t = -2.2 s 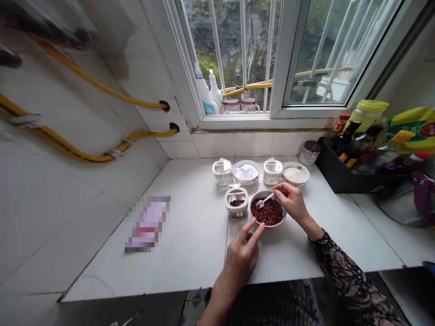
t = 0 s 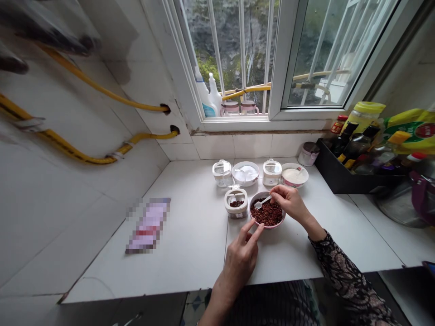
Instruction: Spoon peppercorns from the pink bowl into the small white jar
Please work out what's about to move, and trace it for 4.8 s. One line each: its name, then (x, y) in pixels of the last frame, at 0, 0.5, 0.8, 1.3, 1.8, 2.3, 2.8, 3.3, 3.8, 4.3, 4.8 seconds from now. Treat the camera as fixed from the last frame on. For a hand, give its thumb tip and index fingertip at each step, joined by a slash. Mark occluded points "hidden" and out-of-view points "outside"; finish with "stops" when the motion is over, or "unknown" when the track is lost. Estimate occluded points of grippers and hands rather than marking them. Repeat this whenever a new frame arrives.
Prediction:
small white plastic spoon: (262, 203) (262, 204) (263, 204) (263, 205) (265, 205) (265, 203) (244, 199) (267, 198) (267, 197) (249, 194) (266, 196)
right hand: (271, 193)/(269, 197) (271, 194)/(270, 197) (271, 192)/(272, 195) (271, 196)/(272, 198) (272, 194)/(273, 197) (273, 192)/(274, 195) (257, 197)/(254, 198) (277, 191)/(274, 194) (277, 189)/(277, 191) (260, 191)/(258, 193) (275, 190)/(272, 194)

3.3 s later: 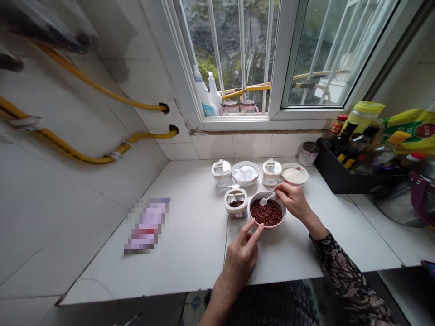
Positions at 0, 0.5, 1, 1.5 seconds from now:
small white plastic spoon: (267, 198) (267, 197) (248, 194) (266, 196)
right hand: (277, 190)/(274, 194) (277, 189)/(277, 190) (260, 191)/(257, 193) (275, 189)/(272, 193)

